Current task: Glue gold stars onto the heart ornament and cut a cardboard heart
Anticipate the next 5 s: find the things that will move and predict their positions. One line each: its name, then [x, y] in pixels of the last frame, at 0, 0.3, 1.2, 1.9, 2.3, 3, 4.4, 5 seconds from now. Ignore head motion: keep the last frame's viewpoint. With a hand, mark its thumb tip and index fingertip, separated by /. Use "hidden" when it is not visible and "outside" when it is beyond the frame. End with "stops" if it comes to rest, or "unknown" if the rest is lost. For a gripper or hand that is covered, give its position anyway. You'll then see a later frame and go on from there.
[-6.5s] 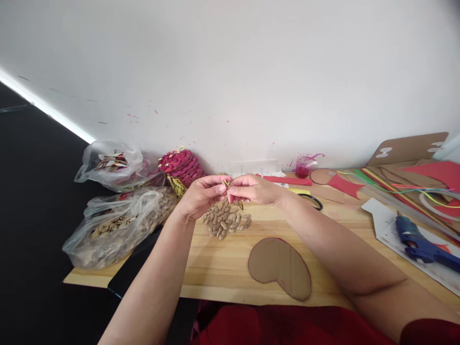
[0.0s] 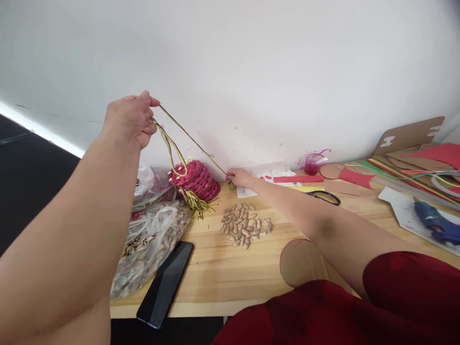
long gold cord: [175, 153] [179, 153] [160, 147] [159, 131] [185, 155] [158, 154] [232, 189] [231, 188]
left hand: [147, 93]/[153, 102] [154, 97]/[159, 105] [115, 78]/[123, 88] [101, 45]/[117, 62] [172, 89]/[176, 99] [137, 88]/[147, 99] [236, 170]/[235, 172] [217, 162]/[209, 169]
right hand: [224, 180]/[225, 177] [220, 180]/[222, 173] [218, 176]/[219, 181] [224, 182]/[224, 178] [186, 121]/[186, 122] [221, 172]/[222, 173] [256, 193]/[258, 195] [268, 193]/[268, 196]

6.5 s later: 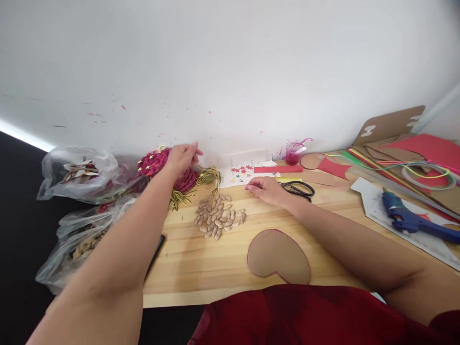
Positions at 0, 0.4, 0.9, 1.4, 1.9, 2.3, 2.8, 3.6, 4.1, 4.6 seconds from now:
cardboard heart: [278, 255] [278, 255] [278, 255] [278, 255] [278, 255] [278, 255] [277, 252] [270, 238] [270, 241] [271, 232]
left hand: [197, 143]/[201, 155] [200, 180]/[200, 184] [216, 184]/[217, 184] [202, 187]/[209, 185] [205, 192]/[214, 192] [245, 228]/[248, 220] [276, 270]/[278, 249] unknown
right hand: [248, 187]/[247, 191] [248, 186]/[247, 190] [247, 186]/[246, 189] [247, 186]/[246, 190] [247, 186]/[246, 189] [248, 187]/[246, 190] [249, 193]/[248, 193] [288, 185]/[285, 185] [274, 267]/[269, 226] [282, 225]/[284, 214]

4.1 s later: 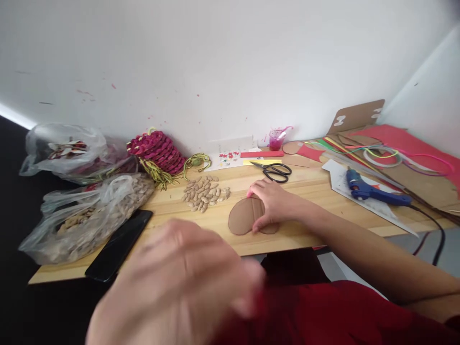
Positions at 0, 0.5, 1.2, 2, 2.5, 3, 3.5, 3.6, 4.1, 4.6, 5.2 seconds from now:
right hand: [252, 231]/[250, 199] [261, 197]/[263, 188] [272, 192]/[272, 196] [236, 178]/[239, 183] [197, 170]/[188, 162] [202, 160]/[203, 163] [204, 158]/[202, 161] stops

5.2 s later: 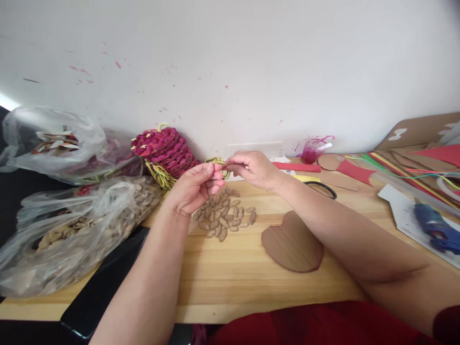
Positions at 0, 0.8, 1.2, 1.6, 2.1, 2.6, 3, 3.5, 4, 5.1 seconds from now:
black scissors: [318, 188] [318, 188] [318, 188] [318, 188] [305, 192] [299, 188] [259, 195] [261, 193] [262, 197] [263, 202]
left hand: [218, 165]/[218, 169] [223, 169]/[222, 172] [232, 176]/[231, 179] [215, 164]/[216, 167] [211, 163]/[213, 164] [218, 170]/[221, 171] [226, 172]/[228, 177] [233, 179]/[232, 187] [228, 183]/[230, 181] [237, 190]/[236, 187]
right hand: [227, 167]/[223, 171] [227, 170]/[229, 177] [229, 163]/[227, 170] [240, 164]/[236, 166] [303, 191]/[309, 192] [305, 195]/[305, 195] [250, 202]/[262, 202] [249, 197]/[263, 204] [255, 201]/[265, 207] [250, 208]/[269, 208]

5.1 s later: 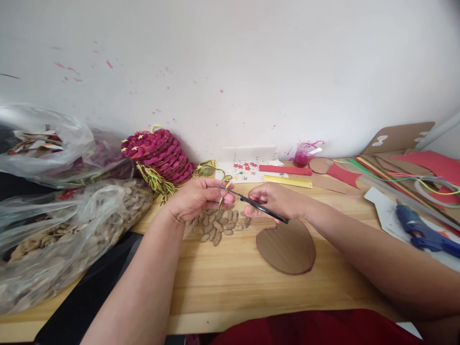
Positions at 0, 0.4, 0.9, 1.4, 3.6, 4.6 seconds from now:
black scissors: [257, 205] [254, 202] [275, 187] [306, 195] stops
short piece of gold cord: hidden hidden [193, 179] [187, 183] [240, 196] [268, 193]
left hand: [231, 193]/[231, 190] [229, 192]/[231, 186] [195, 159]/[192, 150] [188, 157]/[183, 150] [239, 176]/[237, 166] [265, 197]/[272, 204]
right hand: [244, 211]/[264, 211] [247, 205]/[256, 210] [268, 196]/[288, 192] unknown

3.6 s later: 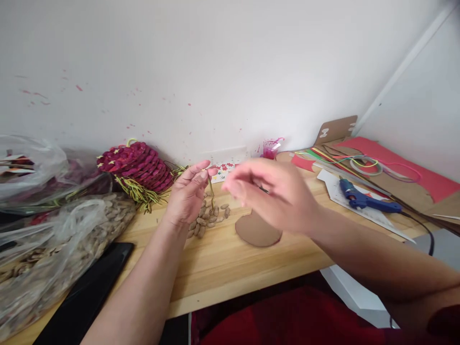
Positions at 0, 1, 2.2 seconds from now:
short piece of gold cord: [211, 189] [235, 184] [227, 180]
left hand: [208, 173]/[206, 165] [234, 188]/[241, 192] [230, 183]/[229, 189]
right hand: [225, 188]/[226, 188] [231, 172]/[230, 175] [232, 178]/[232, 183]

